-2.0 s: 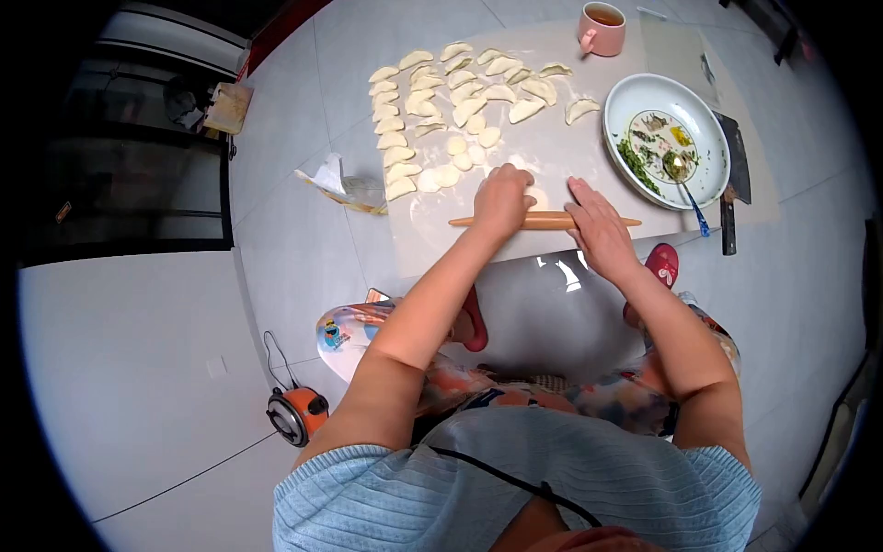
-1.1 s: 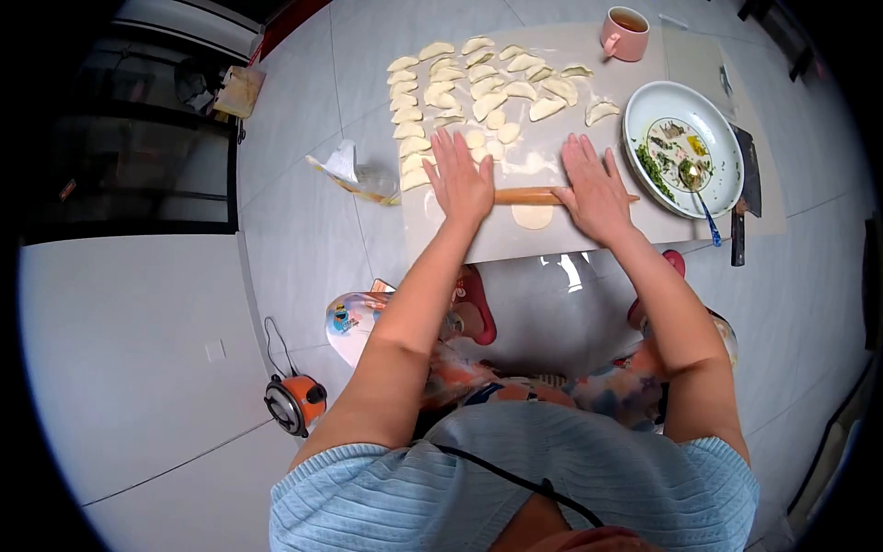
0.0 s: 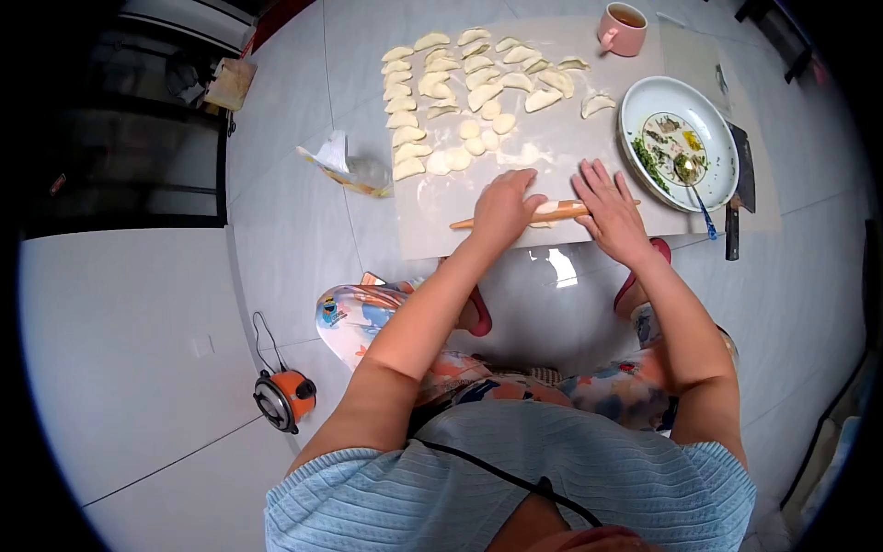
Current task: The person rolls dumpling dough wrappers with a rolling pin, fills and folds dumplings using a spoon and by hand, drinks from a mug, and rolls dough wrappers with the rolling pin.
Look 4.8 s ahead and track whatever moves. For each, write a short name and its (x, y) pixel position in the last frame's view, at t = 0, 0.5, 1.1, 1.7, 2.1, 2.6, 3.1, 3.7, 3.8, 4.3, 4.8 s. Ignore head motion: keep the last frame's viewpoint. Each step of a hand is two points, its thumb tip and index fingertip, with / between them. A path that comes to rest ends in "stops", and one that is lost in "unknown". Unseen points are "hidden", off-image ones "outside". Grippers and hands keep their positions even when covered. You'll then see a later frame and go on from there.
wooden rolling pin: (548, 213) (546, 215) (529, 218) (517, 202) (528, 206) (544, 201) (571, 171) (598, 192) stops
dumpling dough wrapper: (545, 213) (536, 208) (503, 205) (503, 205) (515, 225) (503, 169) (504, 118) (587, 167) (591, 167) (636, 185) (698, 172)
left hand: (536, 196)/(528, 175) (526, 191)/(524, 189) (480, 209)/(467, 180) (473, 181)/(444, 154) (514, 248)/(521, 212) (490, 146)/(500, 150) (491, 103)/(501, 96) (576, 145)/(585, 142) (583, 145)/(594, 145) (623, 164)/(632, 162) (621, 152)/(623, 155)
right hand: (584, 217)/(577, 179) (591, 209)/(585, 198) (560, 218)/(557, 195) (543, 194)/(547, 149) (555, 216)/(555, 194) (589, 197)/(590, 188) (610, 202)/(622, 193) (657, 176)/(651, 176) (707, 180)/(709, 185) (683, 183)/(669, 181) (714, 163)/(704, 159)

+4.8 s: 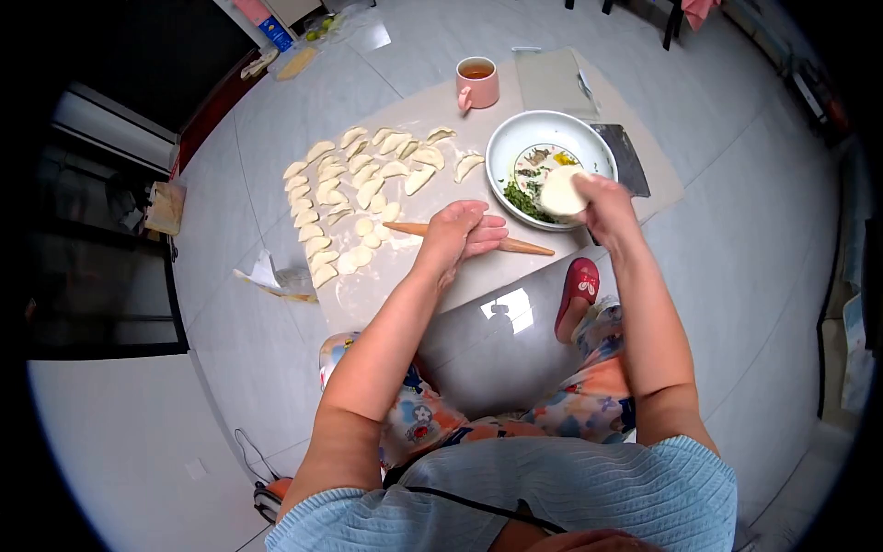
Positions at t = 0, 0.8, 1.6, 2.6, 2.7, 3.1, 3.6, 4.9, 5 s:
dumpling dough wrapper: (561, 192) (587, 145) (509, 159) (524, 182) (533, 173) (526, 169) (484, 227) (485, 233) (491, 236)
left hand: (479, 208)/(486, 208) (426, 237)/(438, 231) (415, 232)/(430, 227) (427, 223)/(439, 221) (429, 223)/(440, 221) (444, 196)/(478, 203) (447, 187)/(503, 201) (459, 199)/(498, 213) (466, 202)/(503, 217)
right hand: (575, 175)/(567, 176) (595, 138)/(598, 138) (505, 155)/(510, 153) (532, 174)/(525, 182) (545, 151)/(534, 158) (562, 146)/(525, 148) (544, 194)/(538, 188) (615, 232)/(607, 225) (612, 235)/(602, 226)

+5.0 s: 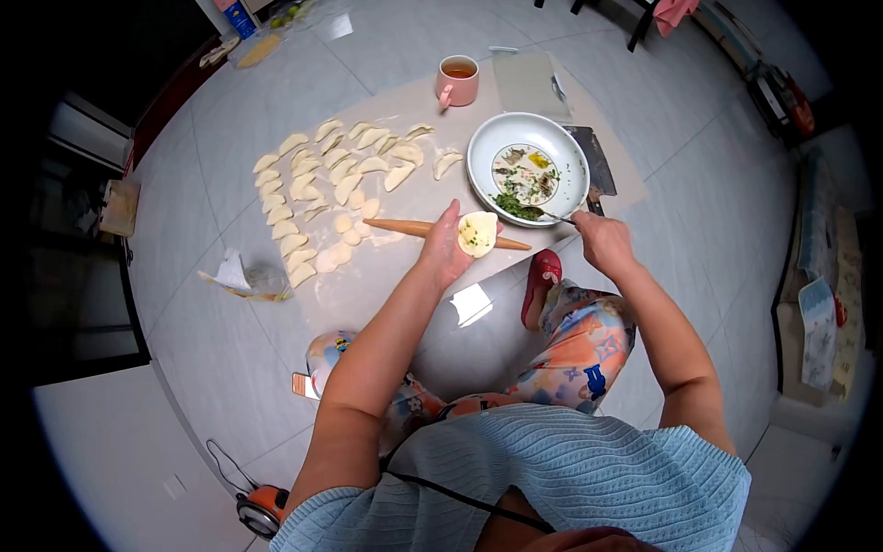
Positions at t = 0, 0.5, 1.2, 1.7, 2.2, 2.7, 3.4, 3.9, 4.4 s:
dumpling dough wrapper: (477, 233) (503, 238) (504, 235) (497, 225) (494, 217) stops
blue-handled metal spoon: (556, 217) (553, 216) (537, 237) (547, 227) (537, 228) (547, 210) (548, 199) (559, 197) (550, 215)
left hand: (454, 200)/(486, 215) (482, 201)/(515, 216) (477, 200)/(517, 215) (469, 196)/(506, 204) (464, 190)/(503, 194) (467, 190)/(499, 187) (466, 183)/(505, 186) (467, 186)/(504, 191) (464, 187)/(501, 192)
right hand: (588, 232)/(579, 224) (575, 231)/(570, 225) (570, 264)/(560, 244) (568, 252)/(560, 237) (565, 245)/(559, 232) (571, 236)/(566, 223) (573, 213)/(569, 202) (576, 209)/(572, 200) (561, 229)/(566, 218)

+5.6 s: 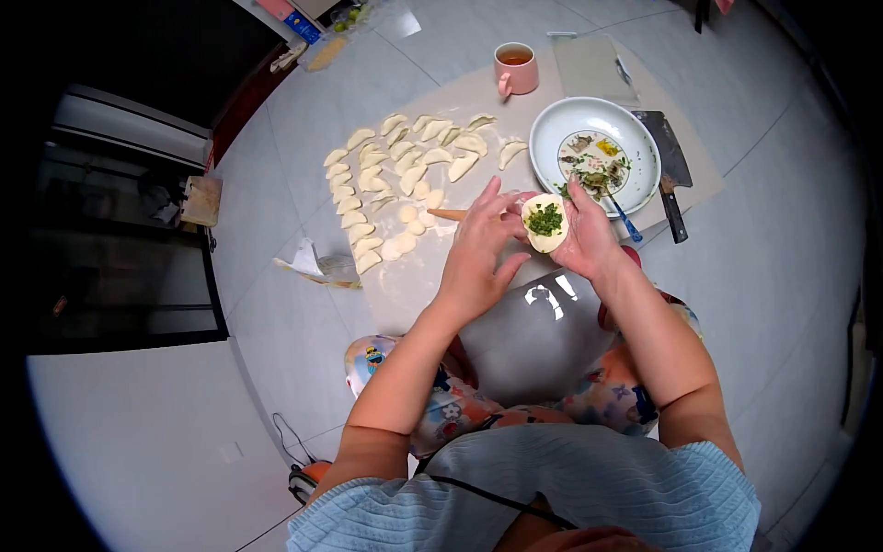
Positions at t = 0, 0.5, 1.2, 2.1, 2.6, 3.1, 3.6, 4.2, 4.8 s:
dumpling dough wrapper: (545, 222) (528, 232) (517, 246) (524, 251) (522, 216) (517, 226) (523, 231) (526, 246) (505, 225)
left hand: (524, 255)/(524, 233) (518, 244)/(512, 238) (508, 251)/(512, 235) (514, 247)/(514, 250) (499, 232)/(500, 205) (496, 227)/(500, 218) (508, 235)/(510, 223) (509, 247)/(513, 243) (493, 224)/(498, 204)
right hand: (572, 177)/(520, 195) (548, 190)/(501, 212) (506, 264)/(485, 230) (502, 262)/(493, 236) (507, 234)/(504, 212) (498, 242)/(497, 226) (504, 247)/(497, 233) (502, 265)/(485, 243) (502, 247)/(493, 231)

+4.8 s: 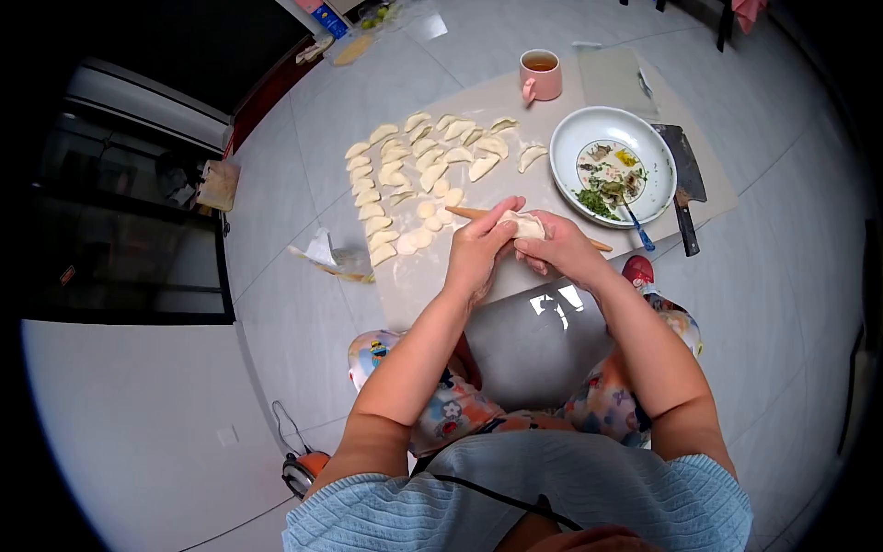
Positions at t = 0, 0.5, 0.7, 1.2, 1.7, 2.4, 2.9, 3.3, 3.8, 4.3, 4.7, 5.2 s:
dumpling dough wrapper: (523, 225) (503, 207) (502, 210) (504, 217) (513, 220) (517, 222) (511, 235) (510, 241) (513, 225) (499, 176) stops
left hand: (512, 223)/(518, 204) (502, 219)/(496, 197) (504, 222)/(497, 200) (510, 222)/(507, 204) (513, 228)/(501, 198) (503, 218)/(508, 205) (502, 216)/(511, 210) (507, 213)/(516, 208) (518, 226)/(528, 222) (503, 178)/(498, 170) (489, 131)/(486, 125) (506, 119)/(504, 118)
right hand: (519, 247)/(511, 231) (514, 212)/(510, 193) (510, 216)/(508, 192) (510, 214)/(508, 194) (513, 223)/(502, 203) (508, 225)/(494, 214) (505, 234)/(498, 239) (507, 242)/(505, 247) (512, 236)/(502, 218) (540, 212)/(536, 189) (579, 196)/(570, 177) (582, 195)/(572, 178)

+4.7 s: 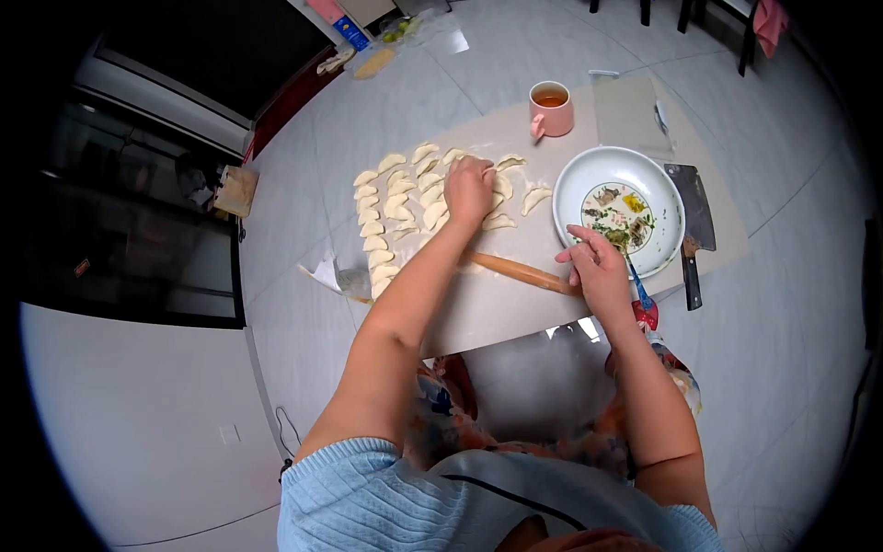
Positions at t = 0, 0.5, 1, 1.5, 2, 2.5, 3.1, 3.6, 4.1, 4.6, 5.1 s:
pink bunny mug: (550, 109) (550, 109) (551, 108) (550, 107) (616, 138) (724, 541) hidden hidden hidden hidden hidden
left hand: (492, 173)/(490, 166) (512, 157)/(509, 156) (545, 116)/(540, 127) (535, 116)/(540, 132) (538, 148)/(547, 199) outside outside unknown
right hand: (575, 252)/(568, 230) (577, 252)/(570, 232) (574, 253)/(567, 234) (581, 251)/(573, 233) (571, 259)/(562, 242) (573, 253)/(565, 239) (567, 262)/(557, 246) stops

